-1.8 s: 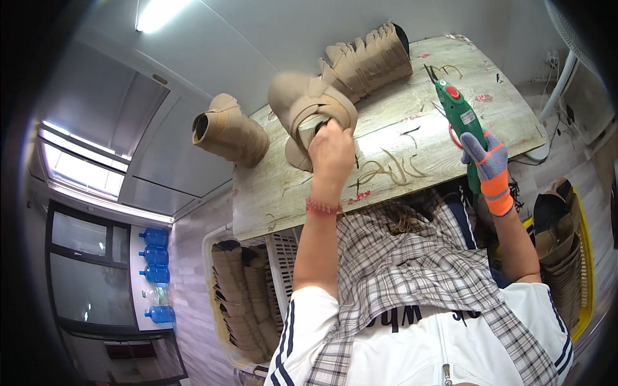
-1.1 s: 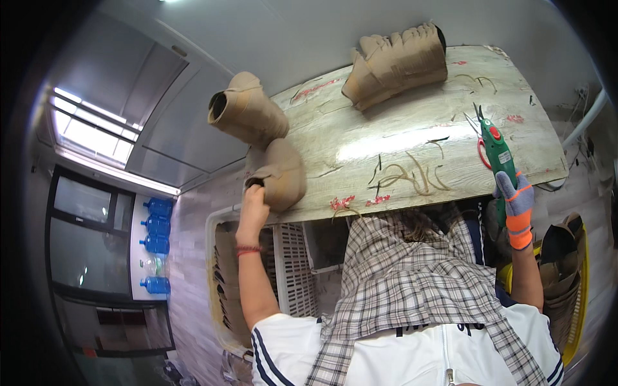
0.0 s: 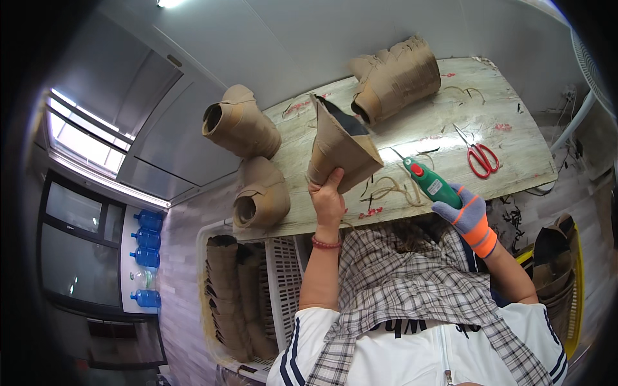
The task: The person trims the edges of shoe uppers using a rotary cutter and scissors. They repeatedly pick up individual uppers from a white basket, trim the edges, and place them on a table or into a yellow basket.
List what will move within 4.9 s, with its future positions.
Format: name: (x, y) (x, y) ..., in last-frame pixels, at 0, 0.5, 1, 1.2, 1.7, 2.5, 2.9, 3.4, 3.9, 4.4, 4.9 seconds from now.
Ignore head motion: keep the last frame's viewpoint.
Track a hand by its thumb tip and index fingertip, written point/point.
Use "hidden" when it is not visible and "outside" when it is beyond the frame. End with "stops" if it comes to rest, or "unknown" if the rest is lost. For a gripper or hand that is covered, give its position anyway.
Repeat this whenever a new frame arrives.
green electric cutter: (432, 184) (432, 178) (442, 167) (456, 157) (448, 193) (436, 194) (431, 186) (457, 177) (460, 181) (462, 178) (453, 175)
tan shoe upper: (340, 150) (379, 156) (399, 161) (409, 172) (378, 189) (415, 192) (510, 209) (331, 104) stops
tan shoe upper: hidden hidden hidden hidden hidden hidden hidden hidden (375, 97) (355, 107) (312, 163)
tan shoe upper: hidden hidden hidden hidden hidden hidden hidden hidden hidden (382, 100) (336, 127)
tan shoe upper: hidden hidden hidden hidden hidden hidden hidden hidden hidden (371, 103) (325, 143)
left hand: (339, 171)/(329, 156) (381, 186)/(378, 175) (394, 203)/(394, 195) (386, 211)/(387, 202) (299, 167)/(307, 157) (316, 161)/(326, 150) (328, 154)/(336, 139) (315, 121)/(309, 110) (386, 114)/(375, 115) (348, 110)/(348, 104) (268, 152)/(279, 143)
right hand: (434, 207)/(442, 187) (434, 203)/(442, 187) (446, 189)/(449, 184) (458, 176)/(461, 173) (450, 217)/(461, 189) (439, 222)/(448, 189) (431, 213)/(440, 184) (455, 198)/(465, 183) (458, 200)/(467, 188) (460, 198)/(470, 185) (452, 198)/(466, 171)

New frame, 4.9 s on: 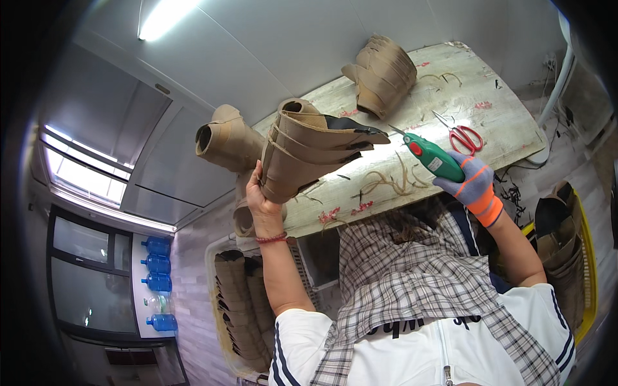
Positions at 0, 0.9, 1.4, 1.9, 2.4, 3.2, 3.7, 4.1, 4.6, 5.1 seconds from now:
green electric cutter: (434, 159) (429, 170) (424, 165) (427, 158) (438, 162) (441, 156) (437, 163) (423, 166) (417, 155) (423, 143)
tan shoe upper: (297, 169) (329, 176) (330, 166) (317, 149) (276, 93) (323, 154) (339, 155) (343, 150) (346, 141) (351, 135)
tan shoe upper: (314, 131) (361, 142) (375, 140) (359, 111) (304, 79) (345, 79) stops
tan shoe upper: (307, 149) (351, 159) (365, 153) (353, 122) (292, 84) (350, 123) (372, 125) (386, 120) (386, 113) (385, 94)
left hand: (255, 164)/(264, 155) (291, 166)/(301, 158) (309, 175)/(311, 158) (325, 181)/(316, 166) (283, 110)/(274, 119) (283, 145)/(294, 134) (303, 143)/(313, 133) (314, 149)/(323, 134) (348, 166)/(343, 153) (375, 177)/(373, 170)
right hand: (436, 182)/(446, 153) (435, 193)/(444, 161) (425, 191)/(433, 162) (429, 182)/(437, 159) (439, 183)/(448, 164) (445, 177)/(458, 146) (441, 185)/(453, 153) (425, 191)/(435, 160) (420, 178)/(427, 158) (424, 164)/(432, 155)

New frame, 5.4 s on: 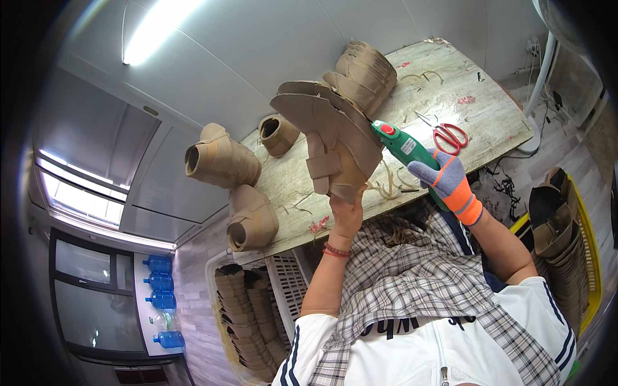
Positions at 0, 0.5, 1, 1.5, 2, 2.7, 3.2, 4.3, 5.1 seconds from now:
green electric cutter: (406, 147) (409, 135) (422, 138) (415, 154) (432, 167) (414, 176) (403, 169) (412, 133) (452, 143)
tan shoe upper: (336, 147) (349, 153) (239, 98) (321, 143) (328, 156) (338, 156) (327, 147) (346, 135) (278, 104)
tan shoe upper: (346, 109) (355, 104) (277, 110) stops
left hand: (364, 188)/(361, 181) (357, 201)/(360, 190) (262, 111)/(256, 121) (286, 149)/(294, 134) (288, 158)/(294, 148) (296, 155)/(306, 146) (318, 165)/(315, 148) (362, 186)/(357, 171) (370, 113)/(364, 109)
right hand: (409, 167)/(414, 162) (413, 152)/(418, 154) (424, 156)/(430, 155) (419, 177)/(426, 150) (439, 187)/(445, 158) (422, 198)/(424, 165) (405, 194)/(410, 166) (416, 149)/(419, 154) (455, 161)/(457, 161)

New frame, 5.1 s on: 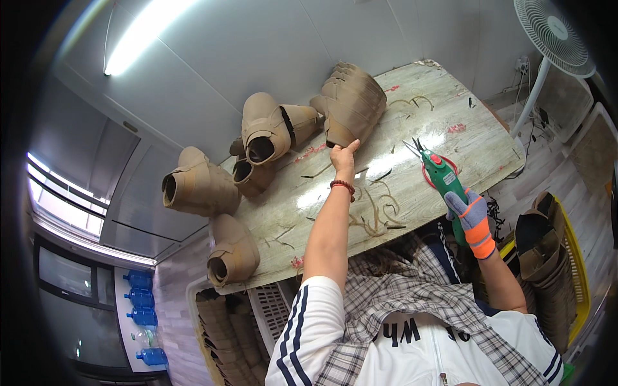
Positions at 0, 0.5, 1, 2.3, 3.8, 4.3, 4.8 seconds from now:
green electric cutter: (443, 177) (422, 194) (413, 214) (399, 208) (428, 184) (420, 182) (405, 190)
tan shoe upper: (340, 125) (298, 170) (308, 193) (326, 182) (259, 125) stops
tan shoe upper: hidden hidden hidden hidden (342, 144) (308, 151) (332, 183)
tan shoe upper: hidden hidden hidden hidden (352, 129) (322, 130) (346, 155)
left hand: (358, 141)/(351, 136) (253, 173)/(262, 160) (262, 197)/(273, 187) (306, 206)/(305, 186) (337, 151)/(333, 139) (304, 170)/(295, 157) (332, 206)/(323, 192)
right hand: (446, 195)/(447, 194) (426, 215)/(438, 187) (419, 236)/(428, 205) (402, 235)/(409, 204) (429, 205)/(440, 188) (420, 205)/(431, 187) (405, 217)/(415, 192)

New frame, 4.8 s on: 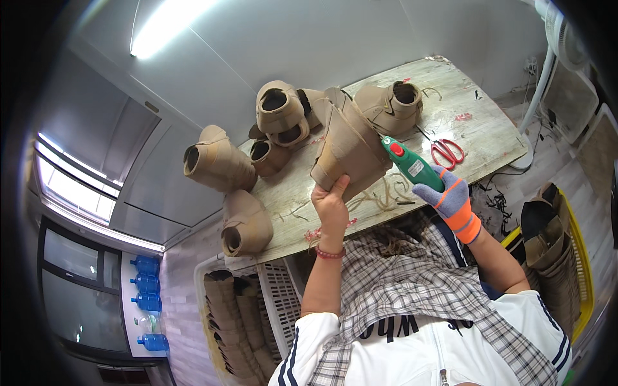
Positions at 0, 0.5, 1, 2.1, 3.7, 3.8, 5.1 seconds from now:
green electric cutter: (412, 165) (421, 155) (437, 146) (423, 189) (421, 174) (423, 176) (411, 184)
tan shoe upper: (346, 156) (352, 152) (359, 166) (330, 192) (313, 159) (315, 163) (348, 155)
tan shoe upper: (359, 130) (369, 116) (368, 136) (338, 162) (239, 123) stops
left hand: (345, 177)/(337, 164) (369, 198)/(366, 189) (354, 209)/(351, 200) (288, 187)/(295, 178) (266, 156)/(275, 145) (270, 159)/(279, 148) (322, 169)/(322, 155)
right hand: (413, 189)/(422, 168) (421, 174)/(426, 170) (438, 164)/(440, 162) (430, 211)/(435, 180) (424, 198)/(431, 167) (426, 198)/(435, 166) (412, 209)/(420, 179)

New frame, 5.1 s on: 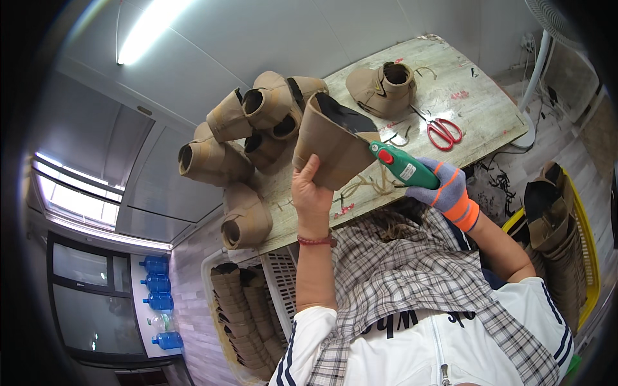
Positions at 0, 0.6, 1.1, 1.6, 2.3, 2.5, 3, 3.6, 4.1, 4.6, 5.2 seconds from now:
green electric cutter: (405, 167) (408, 147) (439, 125) (468, 135) (454, 139) (444, 140) (424, 155) (408, 170) (407, 174) (410, 177) (398, 182)
tan shoe upper: (333, 142) (342, 129) (358, 110) (336, 114) stops
nested stack of tan shoe uppers: (382, 90) (382, 90) (382, 90) (390, 82) (344, 97) (334, 114) (312, 152) (301, 183) (311, 178) (316, 175) (312, 171)
left hand: (311, 158)/(311, 143) (364, 170)/(362, 165) (356, 160)/(347, 142) (412, 90)/(401, 78) (316, 104)/(314, 102) (294, 137)/(294, 131) (270, 180)/(277, 167) (253, 214)/(259, 198) (262, 205)/(270, 190) (266, 203)/(276, 184) (279, 207)/(283, 183)
right hand: (406, 193)/(414, 162) (409, 170)/(417, 153) (439, 142)/(440, 139) (465, 147)/(467, 148) (452, 156)/(457, 151) (445, 158)/(448, 153) (425, 175)/(436, 151) (417, 190)/(420, 156) (416, 195)/(420, 161) (418, 200)/(421, 164) (407, 206)/(411, 170)

